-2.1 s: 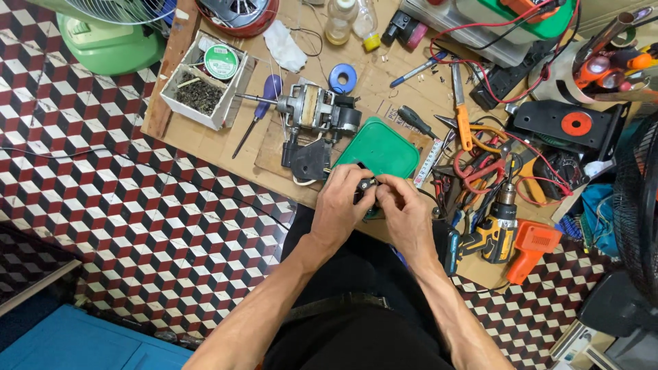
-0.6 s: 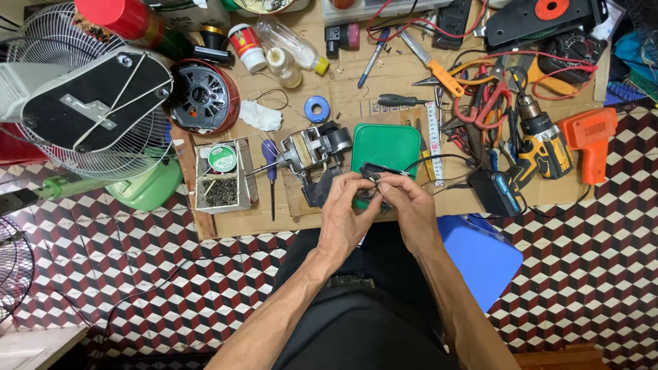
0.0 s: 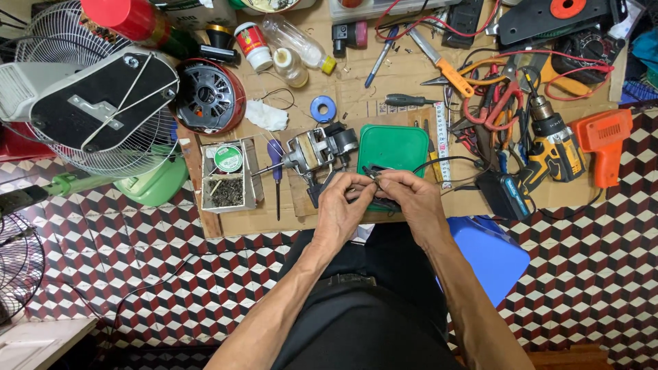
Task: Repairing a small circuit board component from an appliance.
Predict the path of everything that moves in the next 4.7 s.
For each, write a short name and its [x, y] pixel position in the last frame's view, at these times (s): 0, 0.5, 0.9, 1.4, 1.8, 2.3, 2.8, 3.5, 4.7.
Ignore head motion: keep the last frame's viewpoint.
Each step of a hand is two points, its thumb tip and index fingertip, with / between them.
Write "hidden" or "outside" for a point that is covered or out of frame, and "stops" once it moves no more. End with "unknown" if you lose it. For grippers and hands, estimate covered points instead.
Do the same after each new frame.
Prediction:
left hand: [373, 187]/[371, 182] [377, 193]/[374, 177] [375, 189]/[375, 177] [373, 185]/[374, 175] [373, 187]/[374, 177] [371, 185]/[372, 176] [374, 178]/[373, 170] [372, 172]/[372, 166] [379, 171]/[378, 173]

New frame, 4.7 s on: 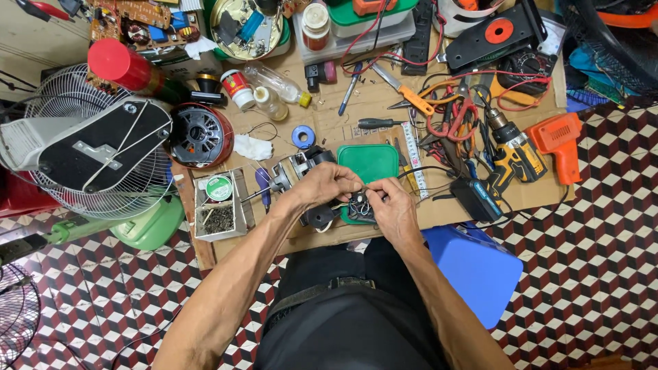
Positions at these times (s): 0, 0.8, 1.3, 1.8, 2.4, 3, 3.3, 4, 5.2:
left hand: [359, 187]/[359, 190] [363, 190]/[363, 187] [363, 190]/[366, 190] [360, 201]/[361, 192] [346, 195]/[348, 184] [367, 202]/[351, 191] [370, 201]/[353, 192] [369, 198]/[355, 190] [359, 200]/[352, 188]

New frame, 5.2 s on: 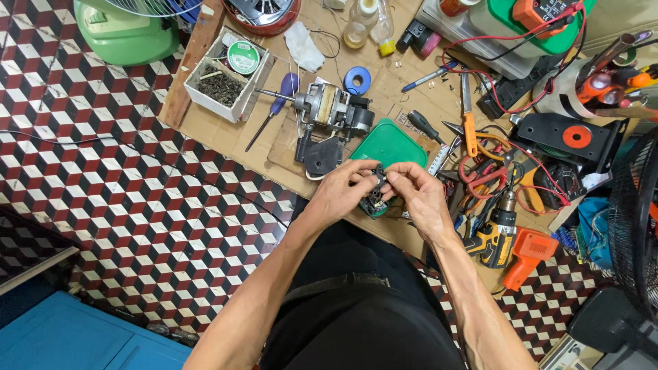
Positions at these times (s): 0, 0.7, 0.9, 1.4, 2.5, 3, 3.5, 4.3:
left hand: [374, 181]/[374, 165] [373, 170]/[372, 166] [371, 171]/[369, 166] [373, 171]/[372, 165] [372, 166]/[373, 165] [370, 163]/[372, 165] stops
right hand: [392, 175]/[386, 173] [387, 181]/[383, 174] [386, 179]/[381, 174] [387, 178]/[381, 172] [384, 172]/[383, 173] [398, 176]/[387, 168] [374, 197]/[384, 170] [380, 191]/[389, 170]

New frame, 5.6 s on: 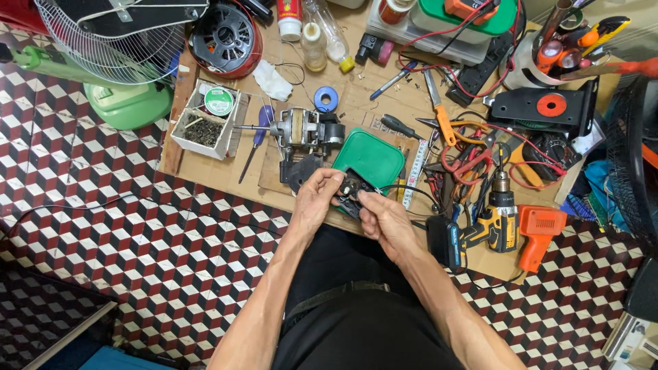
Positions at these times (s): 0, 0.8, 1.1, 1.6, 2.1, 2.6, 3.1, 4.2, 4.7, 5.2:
left hand: [339, 177]/[344, 177] [334, 174]/[339, 183] [334, 174]/[338, 184] [331, 174]/[334, 186] [331, 175]/[338, 184] [332, 175]/[337, 185] [332, 174]/[336, 185] [316, 165]/[327, 171] [342, 193]/[340, 186] [339, 190]/[339, 190]
right hand: [363, 194]/[360, 204] [358, 199]/[349, 201] [361, 197]/[350, 200] [361, 201]/[351, 197] [362, 207]/[351, 201] [359, 196]/[352, 200] [357, 195]/[351, 197] [365, 208]/[355, 202] [361, 194]/[352, 197] [357, 182]/[352, 195]

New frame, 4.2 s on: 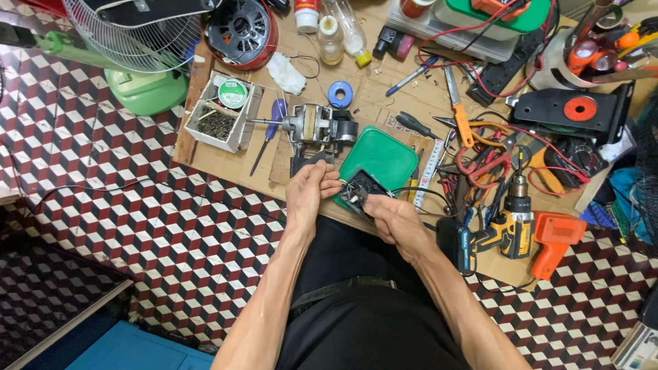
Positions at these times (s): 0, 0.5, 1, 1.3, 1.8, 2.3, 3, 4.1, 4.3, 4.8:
left hand: [321, 162]/[332, 168] [346, 193]/[345, 185] [343, 189]/[344, 188] [343, 184]/[340, 182] [345, 191]/[339, 188] [354, 202]/[348, 166] [356, 200]/[343, 166] [357, 203]/[347, 165] stops
right hand: [369, 208]/[359, 201] [365, 194]/[357, 196] [362, 181]/[357, 194] [360, 178]/[355, 189] [361, 178]/[359, 185] [362, 180]/[362, 191] [366, 197]/[361, 193] [366, 180]/[362, 170] [361, 177]/[356, 170] [356, 177]/[351, 174]

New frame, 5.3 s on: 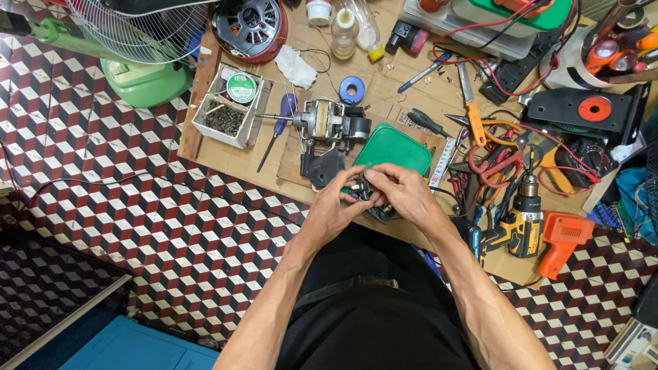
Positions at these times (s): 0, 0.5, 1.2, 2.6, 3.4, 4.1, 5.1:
small black rotary switch with wires: [360, 188] [359, 190] [358, 189] [354, 192] [364, 192] [377, 189] [374, 185]
left hand: [371, 203]/[363, 166] [369, 202]/[364, 164] [371, 202]/[362, 165] [370, 208]/[356, 170] [376, 203]/[359, 165] [391, 198]/[370, 179] [378, 193]/[378, 172]
right hand: [369, 174]/[363, 177] [367, 173]/[368, 183] [365, 173]/[368, 185] [365, 178]/[361, 187] [457, 185]/[462, 167] [447, 129]/[448, 119] [464, 140]/[463, 132]

